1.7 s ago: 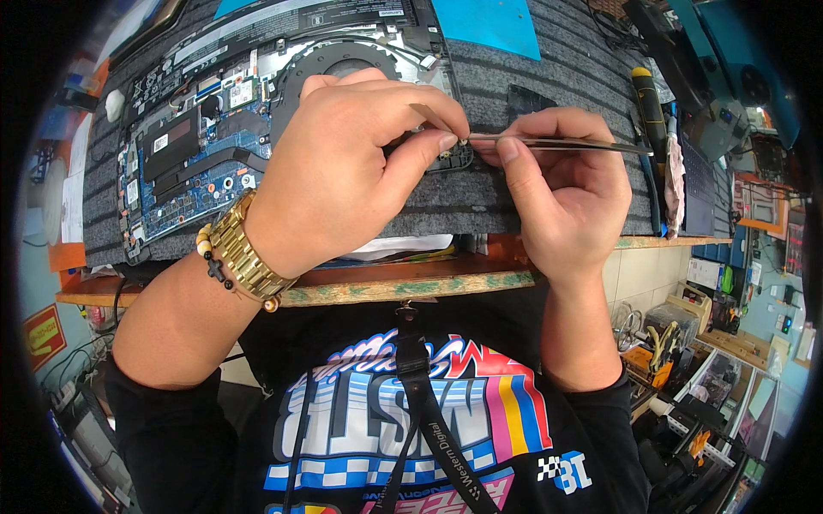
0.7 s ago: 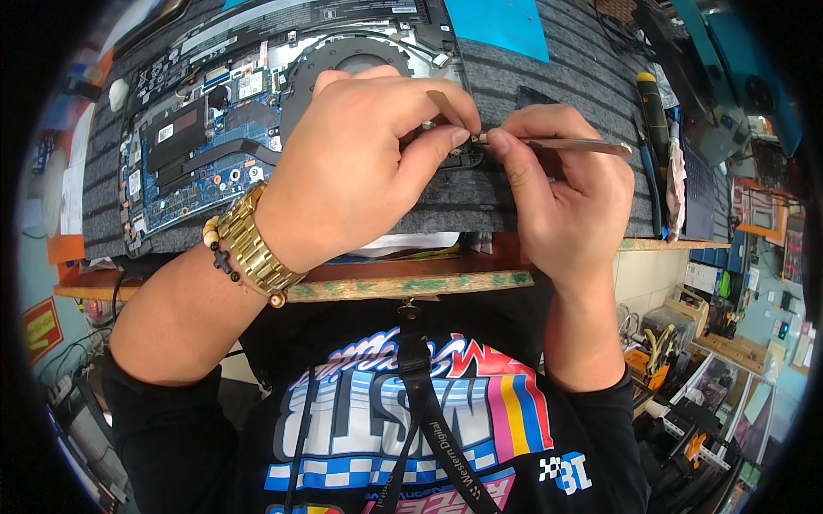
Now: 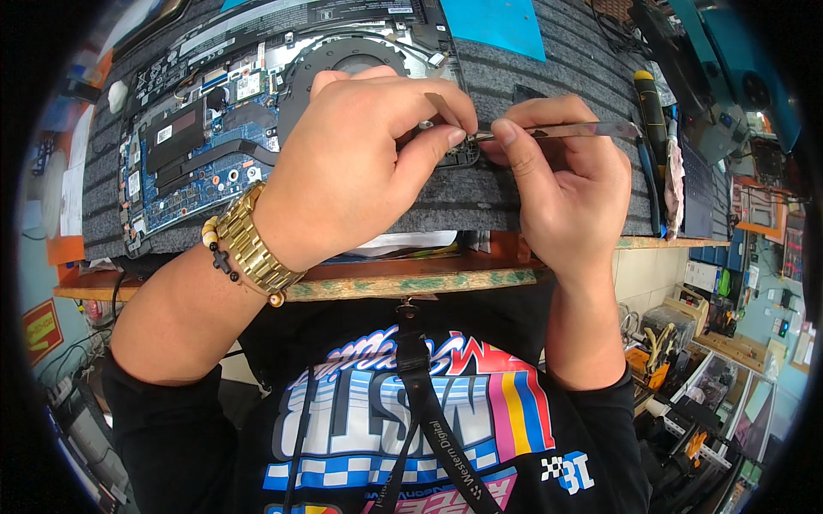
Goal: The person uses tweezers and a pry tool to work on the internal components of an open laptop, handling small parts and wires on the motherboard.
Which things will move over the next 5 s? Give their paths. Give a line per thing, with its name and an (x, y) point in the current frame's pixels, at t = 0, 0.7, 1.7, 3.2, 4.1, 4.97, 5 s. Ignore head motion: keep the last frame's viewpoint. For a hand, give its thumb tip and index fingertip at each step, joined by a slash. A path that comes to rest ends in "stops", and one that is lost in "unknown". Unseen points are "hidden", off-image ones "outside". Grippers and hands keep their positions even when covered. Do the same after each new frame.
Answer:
left hand: (445, 134)/(455, 127) (448, 133)/(457, 127) (445, 133)/(453, 132) (433, 121)/(447, 112) (441, 128)/(448, 124) (440, 125)/(448, 117) (440, 125)/(448, 118)

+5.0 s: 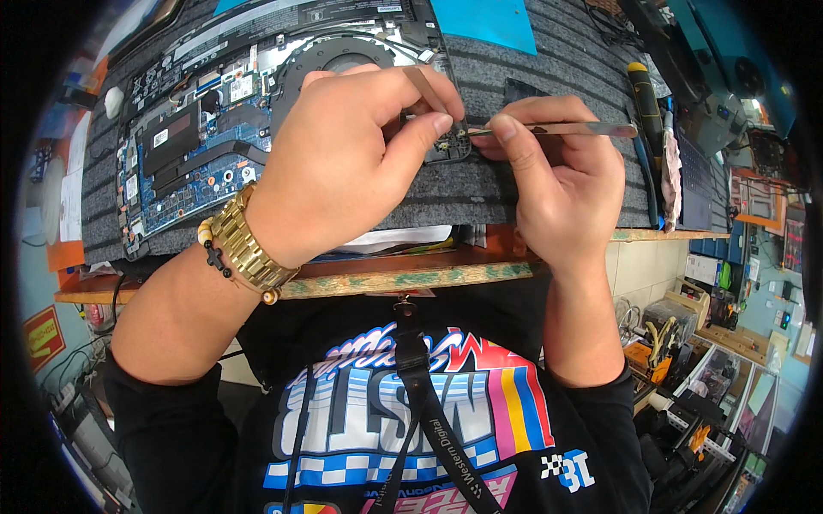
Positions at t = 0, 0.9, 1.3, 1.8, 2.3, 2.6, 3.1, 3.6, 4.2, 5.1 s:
metal tweezers: (550, 128) (553, 135) (555, 135) (548, 144) (549, 144) (548, 143) (547, 148) (546, 142) (552, 140) (637, 190)
right hand: (498, 119)/(502, 126) (497, 125)/(502, 128) (498, 123)/(503, 130) (489, 132)/(497, 134) (490, 133)/(498, 132) (490, 134)/(497, 133) (487, 130)/(497, 137) (489, 130)/(499, 137) (498, 126)/(502, 130) (614, 169)/(624, 155)

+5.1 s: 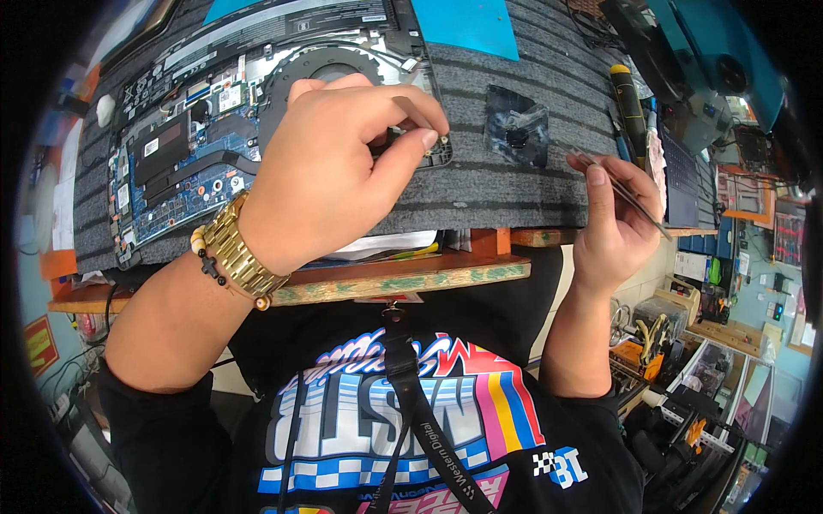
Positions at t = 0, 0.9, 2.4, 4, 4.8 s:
metal tweezers: (620, 190) (560, 197) (526, 197) (513, 197) (508, 198)
flat metal pry tool: (417, 117) (403, 105) (412, 93) (416, 98) (418, 97)
left hand: (413, 137)/(425, 132) (407, 130)/(420, 125) (419, 122)/(428, 108) stops
right hand: (596, 171)/(606, 157) (547, 182)/(548, 170) (494, 172)/(509, 169) (484, 171)/(493, 170) (482, 169)/(489, 170)

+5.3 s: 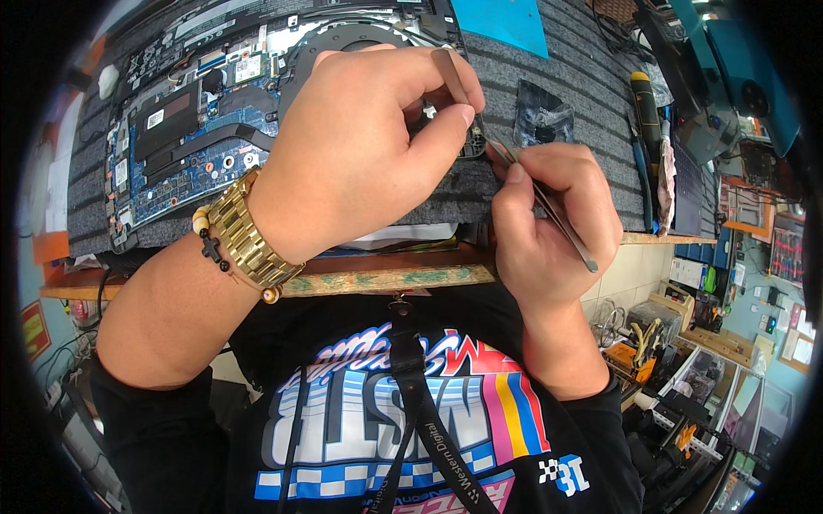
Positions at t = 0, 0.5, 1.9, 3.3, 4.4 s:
flat metal pry tool: (455, 85) (457, 89) (473, 128) (471, 85) (472, 69)
left hand: (454, 114)/(462, 101) (456, 114)/(462, 106) (459, 134)/(479, 128) (466, 109)/(474, 101) (472, 101)/(475, 92)
right hand: (512, 165)/(524, 167) (510, 165)/(523, 165) (510, 163)/(528, 163) (502, 158)/(517, 159) (502, 153)/(513, 152)

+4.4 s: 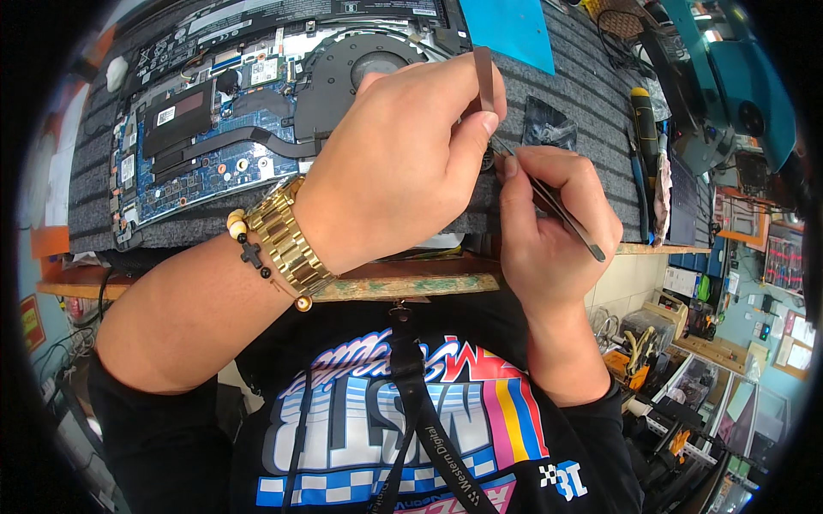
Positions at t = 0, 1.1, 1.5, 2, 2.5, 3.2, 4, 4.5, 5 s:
metal tweezers: (548, 197) (552, 199) (550, 195) (563, 182) (564, 179) (561, 180) (561, 184) stops
flat metal pry tool: (486, 86) (484, 84) (484, 85) (485, 94) (480, 92) (480, 106) (481, 111) stops
left hand: (485, 116)/(488, 108) (482, 116)/(488, 107) (484, 118)/(486, 107) (479, 122)/(484, 113) (478, 123)/(485, 113) (472, 129)/(475, 124) (470, 130)/(475, 129) stops

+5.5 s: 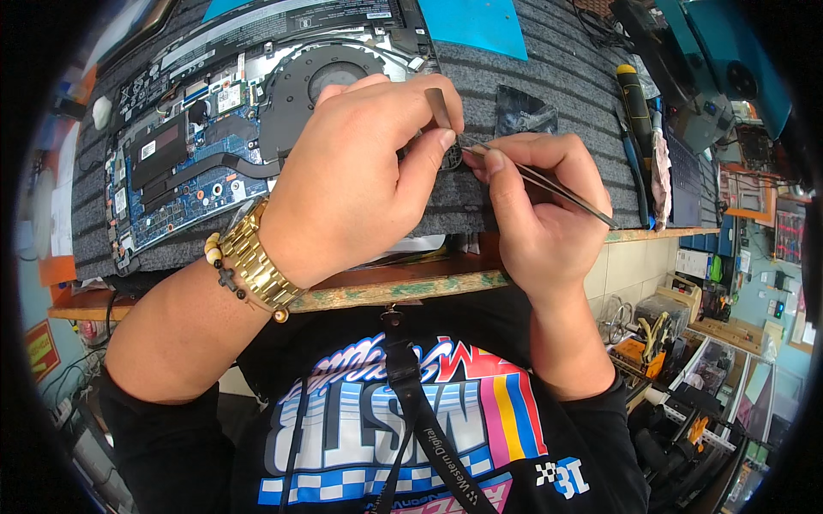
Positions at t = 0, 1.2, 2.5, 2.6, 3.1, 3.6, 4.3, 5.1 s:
metal tweezers: (538, 179) (539, 176) (533, 173) (532, 174) (536, 176) (533, 177) (529, 181) (554, 170)
flat metal pry tool: (441, 113) (444, 118) (433, 110) (432, 109) (435, 109) (434, 106) (426, 100) (426, 99)
right hand: (485, 158)/(497, 157) (484, 155)/(496, 158) (479, 152)/(490, 154) (480, 152)/(489, 155) (481, 156)/(494, 158) (481, 157)/(492, 157) (479, 156)/(491, 158) (509, 144)/(512, 148)

